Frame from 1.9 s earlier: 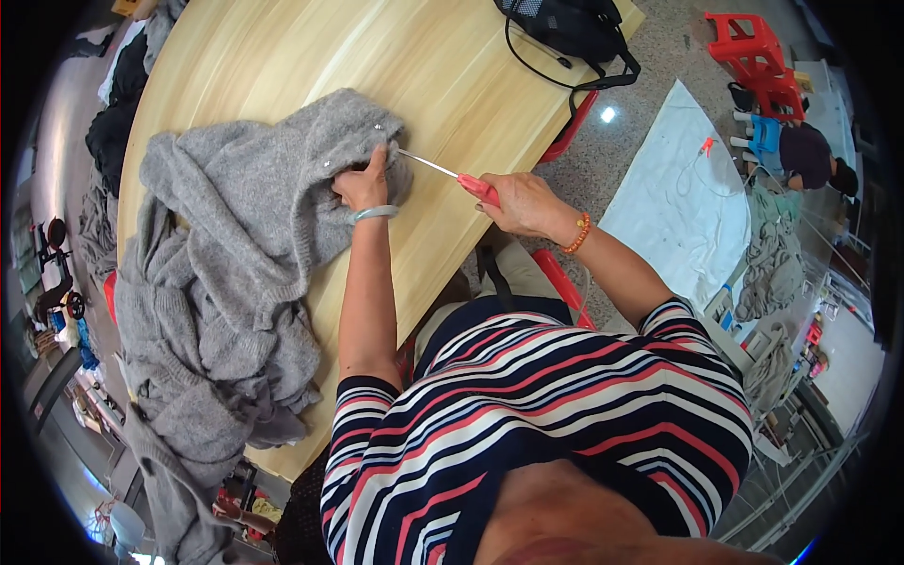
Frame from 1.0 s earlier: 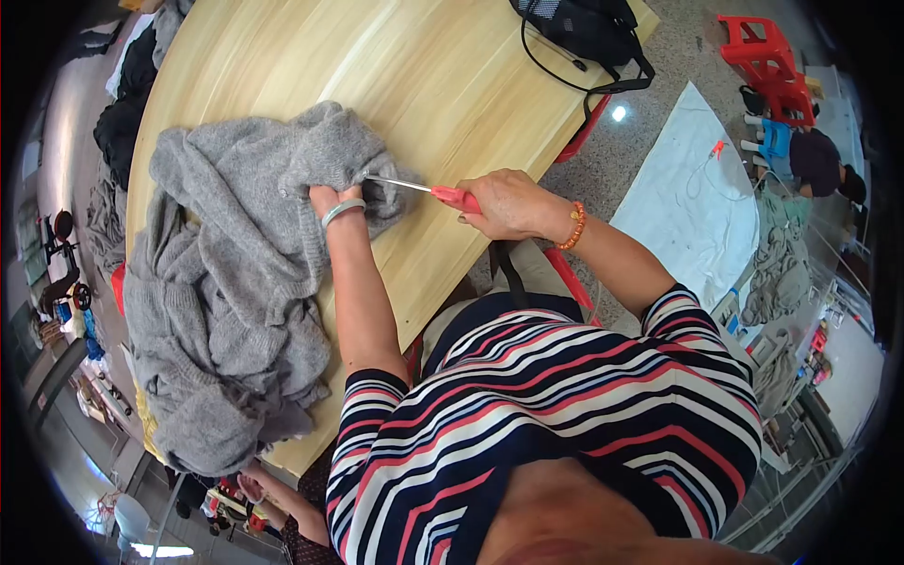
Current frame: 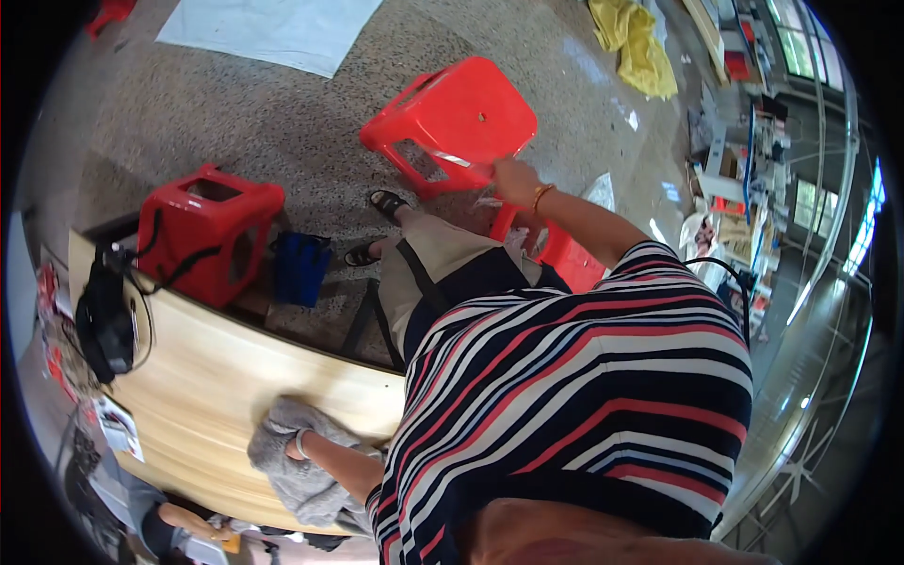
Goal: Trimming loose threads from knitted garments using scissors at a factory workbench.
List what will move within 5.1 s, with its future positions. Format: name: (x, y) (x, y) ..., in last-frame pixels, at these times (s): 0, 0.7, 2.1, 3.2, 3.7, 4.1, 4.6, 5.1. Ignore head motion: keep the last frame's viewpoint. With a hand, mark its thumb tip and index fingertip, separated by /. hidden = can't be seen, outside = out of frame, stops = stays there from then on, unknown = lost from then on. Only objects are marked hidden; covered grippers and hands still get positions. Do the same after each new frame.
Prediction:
red-handled scissors: (475, 167) (515, 140) hidden hidden hidden hidden hidden hidden
grey buttoned knit cardigan: (294, 441) (281, 432) (299, 416) (298, 450) (279, 473) outside (275, 444) (292, 421)
left hand: (274, 415)/(250, 422) (282, 413)/(276, 422) (380, 415)/(358, 435) (333, 462)/(332, 464) (247, 517)/(244, 513) outside (405, 491)/(398, 490) (364, 438)/(353, 460)
right hand: (495, 179)/(498, 172) (532, 144)/(533, 143) outside (302, 362)/(294, 369) (271, 378)/(268, 374) unknown

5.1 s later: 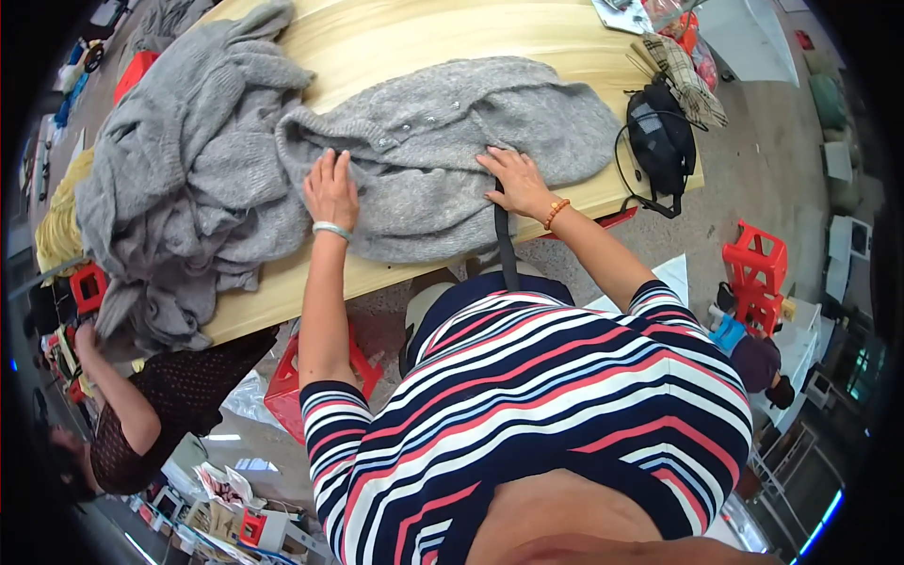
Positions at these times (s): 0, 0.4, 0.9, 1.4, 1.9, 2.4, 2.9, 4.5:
grey buttoned knit cardigan: (445, 155) (461, 134) (490, 118) (533, 108) (524, 102) (503, 130) (503, 135) (504, 118)
left hand: (350, 184)/(344, 152) (350, 195)/(345, 176) (366, 195)/(360, 186) (352, 196)/(347, 186) (300, 198)/(290, 187) (449, 178)/(446, 171) (444, 179)/(442, 177) (439, 156)/(434, 162)
right hand: (492, 191)/(483, 157) (509, 142)/(499, 112) (487, 211)/(481, 197) (670, 183)/(670, 162) (723, 159)/(715, 144) (463, 173)/(455, 157) (455, 183)/(456, 185) (461, 164)/(458, 151)

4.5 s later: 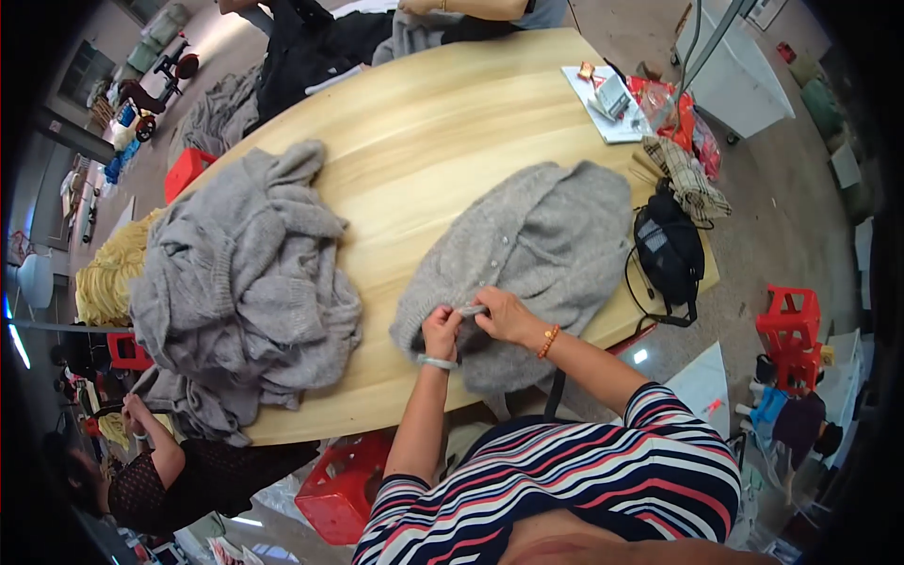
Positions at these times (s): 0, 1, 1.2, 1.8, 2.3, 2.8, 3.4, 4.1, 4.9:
grey buttoned knit cardigan: (516, 268) (502, 320) stops
left hand: (460, 308)/(456, 314) (466, 335)/(462, 343) (466, 341)/(465, 348) (473, 362)/(471, 351) (466, 348)/(467, 344) (469, 350)/(469, 347) (463, 350)/(464, 346) (469, 354)/(470, 351) (463, 350)/(464, 347)
right hand: (479, 317)/(476, 305) (487, 348)/(476, 336) (488, 353)/(477, 339) (486, 360)/(481, 348) (490, 353)/(484, 342) (492, 352)/(483, 350) (491, 352)/(485, 348) (489, 362)/(493, 356) (484, 361)/(485, 353)

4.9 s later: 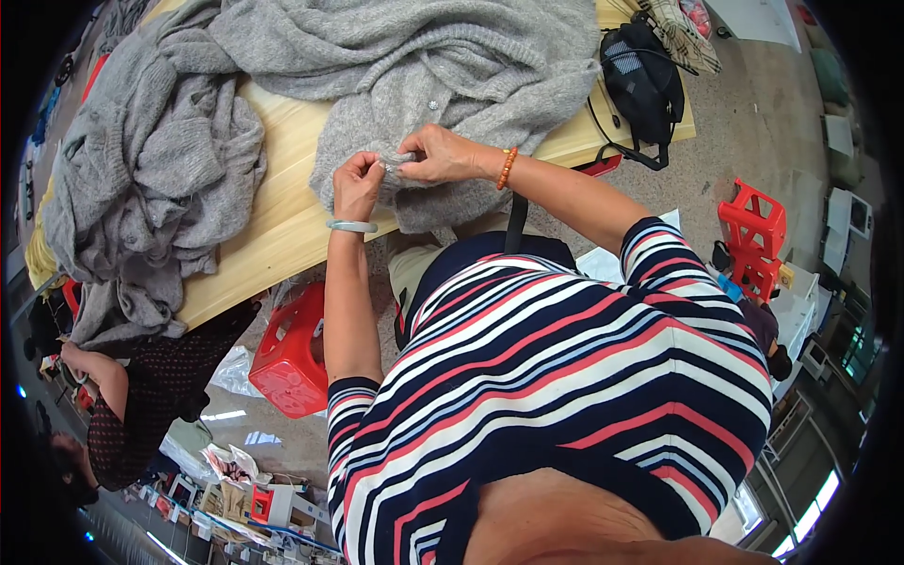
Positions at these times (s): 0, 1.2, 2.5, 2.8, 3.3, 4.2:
left hand: (382, 162)/(384, 159) (383, 174)/(384, 173) (402, 194)/(402, 187) (399, 198)/(397, 184) (408, 144)/(406, 143) (404, 150)/(408, 147)
right hand: (406, 171)/(408, 164) (401, 174)/(408, 167) (415, 192)/(414, 185) (420, 199)/(419, 191) (422, 179)/(425, 171) (419, 158)/(415, 146)

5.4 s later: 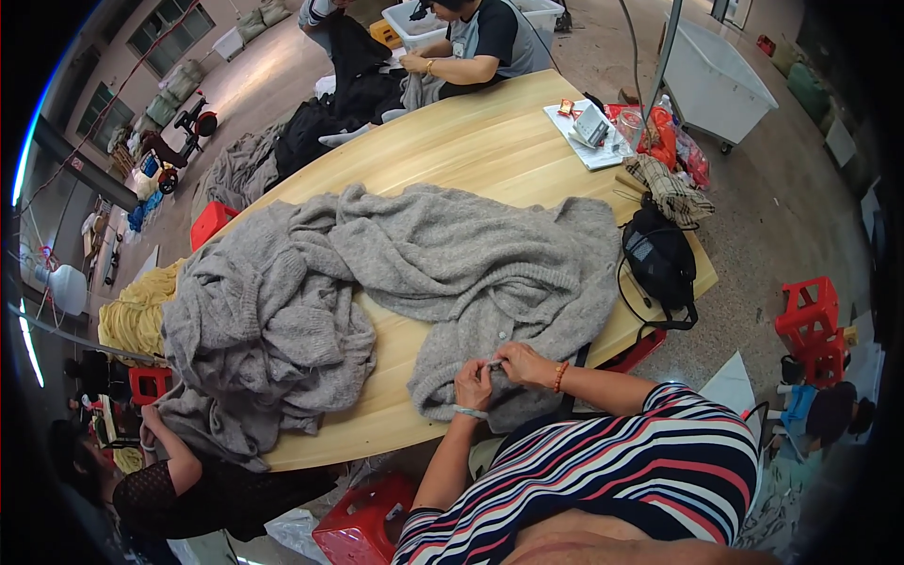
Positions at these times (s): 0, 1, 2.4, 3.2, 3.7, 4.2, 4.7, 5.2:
left hand: (485, 367)/(485, 365) (467, 377)/(463, 366) (501, 347)/(501, 348) (494, 346)/(499, 344) (500, 354)/(501, 345) (495, 354)/(496, 350) (497, 354)/(495, 352) (485, 366)/(479, 359)
right hand: (504, 364)/(500, 360) (506, 370)/(504, 364) (514, 358)/(512, 356) (506, 351)/(503, 343) (509, 351)/(506, 343) (510, 356)/(513, 351) (513, 354)/(515, 352) (504, 345)/(509, 342)

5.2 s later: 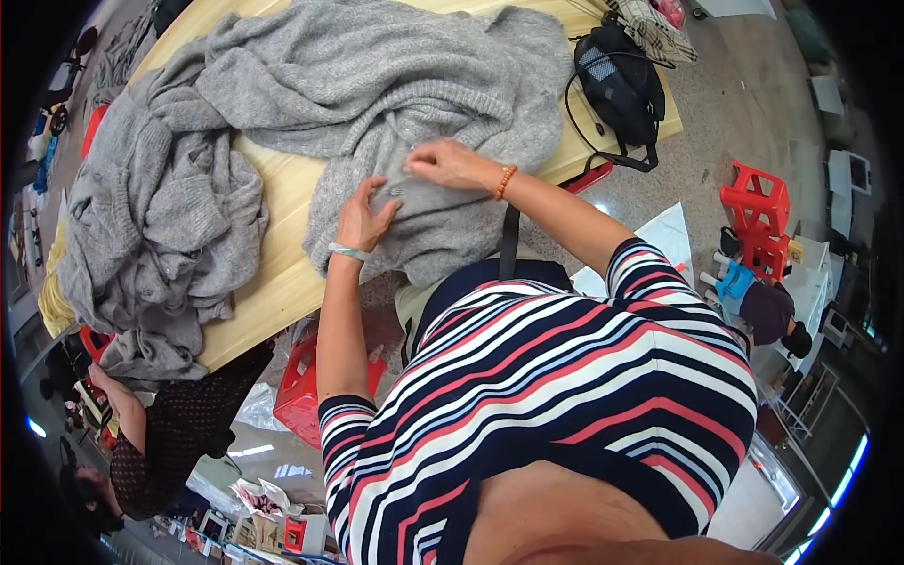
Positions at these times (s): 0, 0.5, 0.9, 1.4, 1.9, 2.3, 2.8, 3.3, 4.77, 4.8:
grey buttoned knit cardigan: (431, 184) (412, 190) (410, 190) (413, 180) stops
left hand: (397, 201)/(388, 192) (326, 264)/(324, 261) (333, 269)/(328, 264) (375, 243)/(371, 240) (379, 243)/(377, 241) (388, 248)/(385, 249) (374, 231)/(374, 221) (386, 218)/(383, 217) stops
right hand: (417, 173)/(425, 168) (456, 100)/(467, 88) (368, 241)/(363, 234) (376, 235)/(378, 230) (381, 232)/(387, 233) (392, 242)/(393, 232) (407, 246)/(401, 238) (402, 239)/(400, 230) (404, 214)/(398, 207) (404, 215)/(399, 208)

